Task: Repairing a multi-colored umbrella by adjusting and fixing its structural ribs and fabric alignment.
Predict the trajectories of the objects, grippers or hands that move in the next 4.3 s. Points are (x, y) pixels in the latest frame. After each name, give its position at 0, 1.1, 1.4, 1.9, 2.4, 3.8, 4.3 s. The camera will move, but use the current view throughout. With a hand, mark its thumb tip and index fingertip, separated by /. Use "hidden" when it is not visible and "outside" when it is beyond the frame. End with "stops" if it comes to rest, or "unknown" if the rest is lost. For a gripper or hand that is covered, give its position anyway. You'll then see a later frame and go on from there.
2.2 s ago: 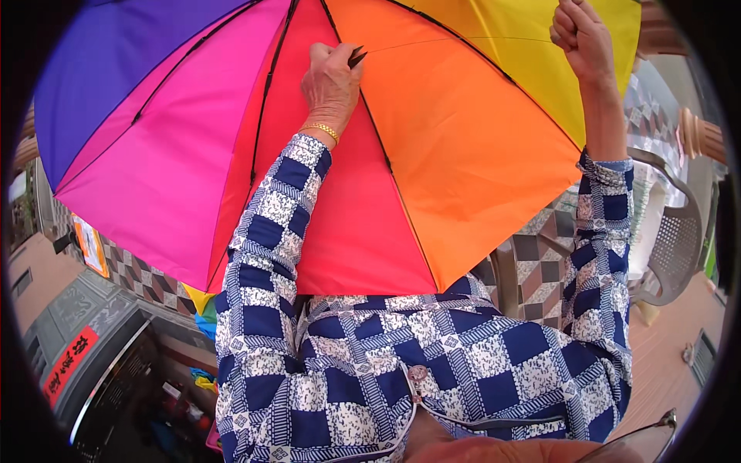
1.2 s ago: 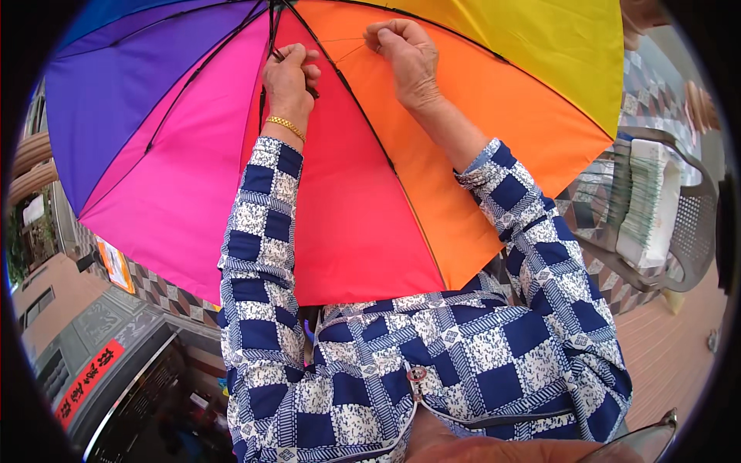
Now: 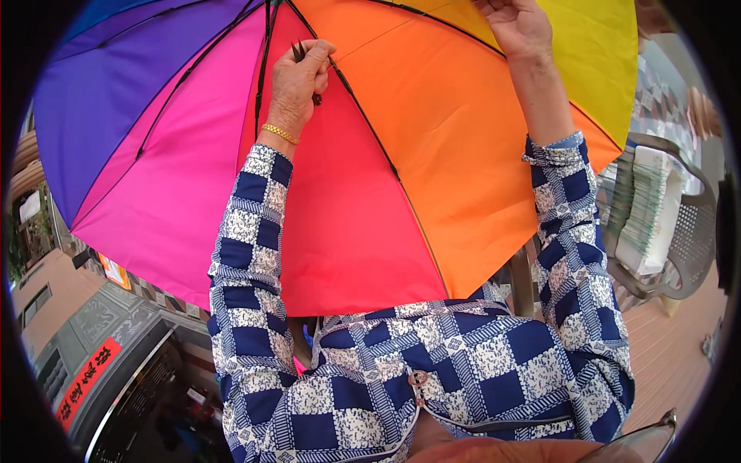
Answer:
small black thread snips: (306, 69) (301, 68) (306, 63) (300, 63) (294, 67) (286, 68) (284, 69)
sewing needle with dark thread: hidden (333, 56) (334, 54) (369, 35) (374, 49) (322, 44) (338, 40)
left hand: (323, 45)/(332, 50) (319, 39)/(321, 41) (325, 36)/(324, 39) (317, 35)/(317, 39) (306, 38)/(313, 42) (315, 47)/(305, 43) (312, 55)/(303, 50)
right hand: outside (377, 47)/(373, 42) (347, 52)/(345, 50) (375, 35)/(375, 34) (382, 46)/(383, 45) (337, 44)/(331, 39) (348, 25)/(343, 25)

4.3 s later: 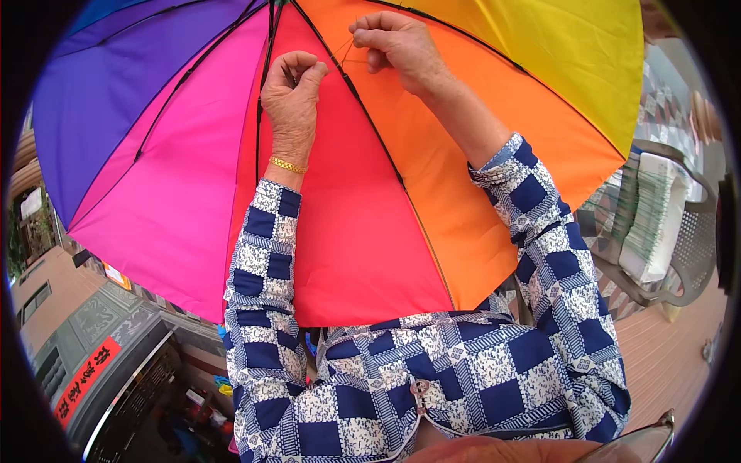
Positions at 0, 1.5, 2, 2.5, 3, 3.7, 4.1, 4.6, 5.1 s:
open rainbow umbrella: (337, 138) (341, 145) (354, 143) (348, 146) (343, 147) (350, 152) (356, 149) (344, 154) (341, 152)
small black thread snips: (294, 79) (321, 53) (322, 49) (319, 64) (336, 63) (322, 62) (323, 56) (332, 69) (349, 73)
sewing needle with dark thread: (348, 49) (400, 48) (356, 55) (462, 21) (488, 24) (390, 72) (356, 63) (446, 54) (559, 47)
left hand: (323, 64)/(313, 59) (349, 51)/(344, 58) (351, 45)/(349, 49) (340, 59)/(339, 64) (342, 67)/(329, 63) (352, 61)/(351, 65) (351, 54)/(350, 58) (345, 68)/(339, 69) (352, 77)/(340, 73)
right hand: (359, 34)/(353, 33) (422, 45)/(412, 40) (360, 61)/(354, 59) (506, 17)/(503, 21) (539, 19)/(534, 20) (405, 67)/(396, 64) (360, 65)/(353, 64) (457, 50)/(449, 53) (591, 44)/(582, 38)

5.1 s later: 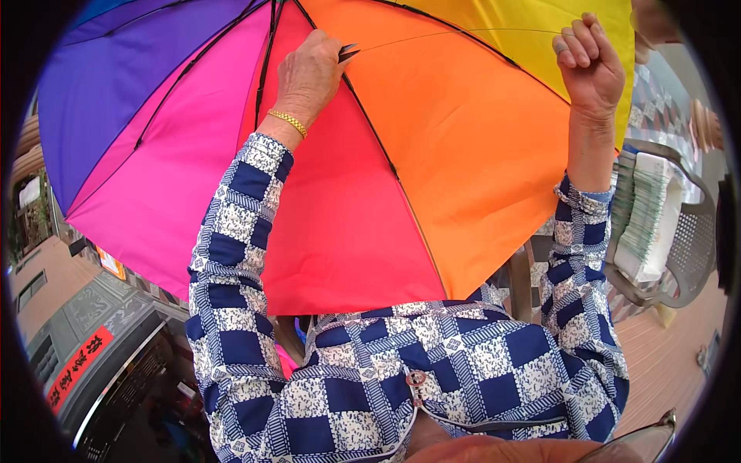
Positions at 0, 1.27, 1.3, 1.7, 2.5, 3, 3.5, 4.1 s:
open rainbow umbrella: (333, 132) (347, 132) (347, 132) (350, 111) (312, 134) (302, 135) (304, 135) (311, 132)
small black thread snips: (345, 54) (296, 50) (280, 43) hidden hidden (322, 135) (312, 122) (304, 151)
sewing needle with dark thread: (562, 31) (525, 171) (509, 193) (499, 250) (527, 87) hidden hidden (366, 100)
left hand: (348, 58)/(336, 53) (312, 48)/(307, 44) (301, 34)/(297, 30) outside (256, 39)/(242, 33) (321, 139)/(308, 139) (318, 123)/(312, 127) (305, 129)/(309, 132)
right hand: (593, 30)/(584, 23) (533, 172)/(525, 176) (521, 195)/(514, 194) (488, 283)/(485, 269) (534, 87)/(533, 83) (534, 69)/(530, 63) (544, 63)/(538, 53) (379, 92)/(369, 89)

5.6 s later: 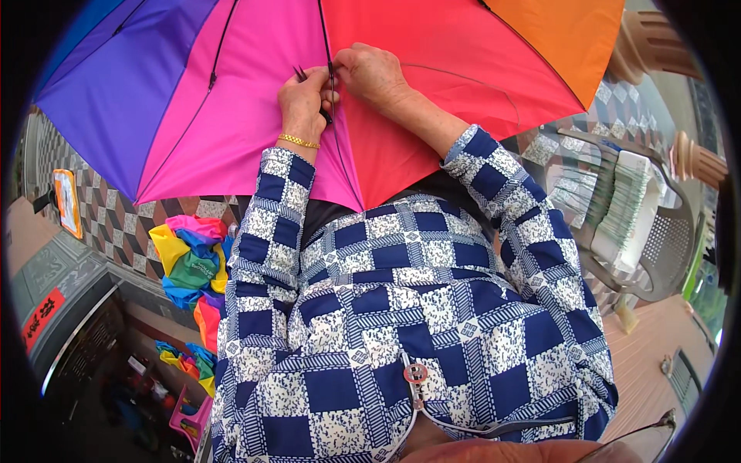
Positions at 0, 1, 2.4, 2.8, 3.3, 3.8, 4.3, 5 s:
open rainbow umbrella: (318, 83) (321, 86) (336, 86) stops
small black thread snips: (313, 94) (307, 85) (315, 75) (313, 93) (316, 100) (315, 99) (315, 97) (309, 91)
sewing needle with dark thread: (336, 69) (331, 74) (340, 63) (426, 12) (380, 49) (348, 71) (338, 68) (339, 65)
right hand: (342, 67)/(341, 65) (336, 77)/(345, 77) (348, 61)/(347, 56) (450, 7)/(443, 7) (397, 42)/(391, 36) (362, 72)/(361, 68) (348, 67)/(345, 65) (349, 65)/(354, 60)

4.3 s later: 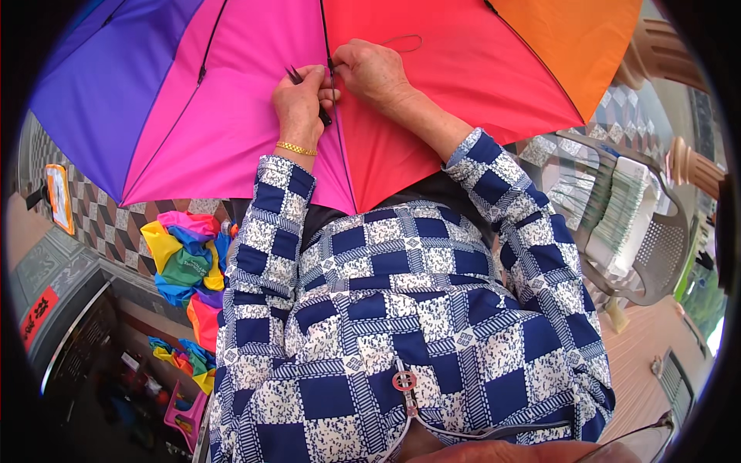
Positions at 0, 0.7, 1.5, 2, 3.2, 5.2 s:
small black thread snips: (308, 94) (302, 88) (301, 88) (302, 86) (305, 79) (304, 78)
left hand: (320, 68)/(321, 70) (311, 66)/(311, 69) (304, 70)/(308, 75) (312, 68)/(313, 73) (322, 63)/(319, 68) (320, 63)/(317, 69)
right hand: (342, 64)/(339, 62) (343, 62)/(348, 57) (337, 80)/(341, 85) (339, 79)/(341, 83) (358, 88)/(359, 89) (366, 76)/(355, 66)

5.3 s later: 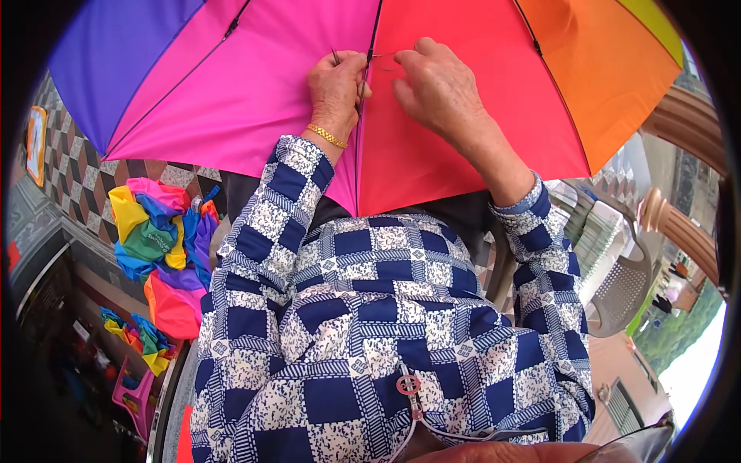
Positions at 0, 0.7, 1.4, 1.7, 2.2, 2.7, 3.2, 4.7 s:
small black thread snips: (340, 65) (335, 66) (335, 86) (332, 46) (377, 59) (369, 29) (365, 28) (369, 51)
sewing needle with dark thread: (377, 56) (378, 54) (537, 78) (525, 76) (532, 84) (397, 73) (374, 64) (499, 83)
left hand: (363, 55)/(358, 59) (354, 50)/(354, 60) (339, 47)/(347, 62) (355, 40)/(348, 51) (387, 64)/(383, 48) (395, 42)/(392, 45) (393, 35)/(389, 36) (372, 56)/(362, 52)
right hand: (411, 79)/(403, 66) (394, 52)/(390, 49) (572, 68)/(567, 66) (566, 47)/(562, 49) (592, 60)/(589, 61) (414, 80)/(408, 69) (387, 69)/(381, 56) (538, 58)/(535, 56)

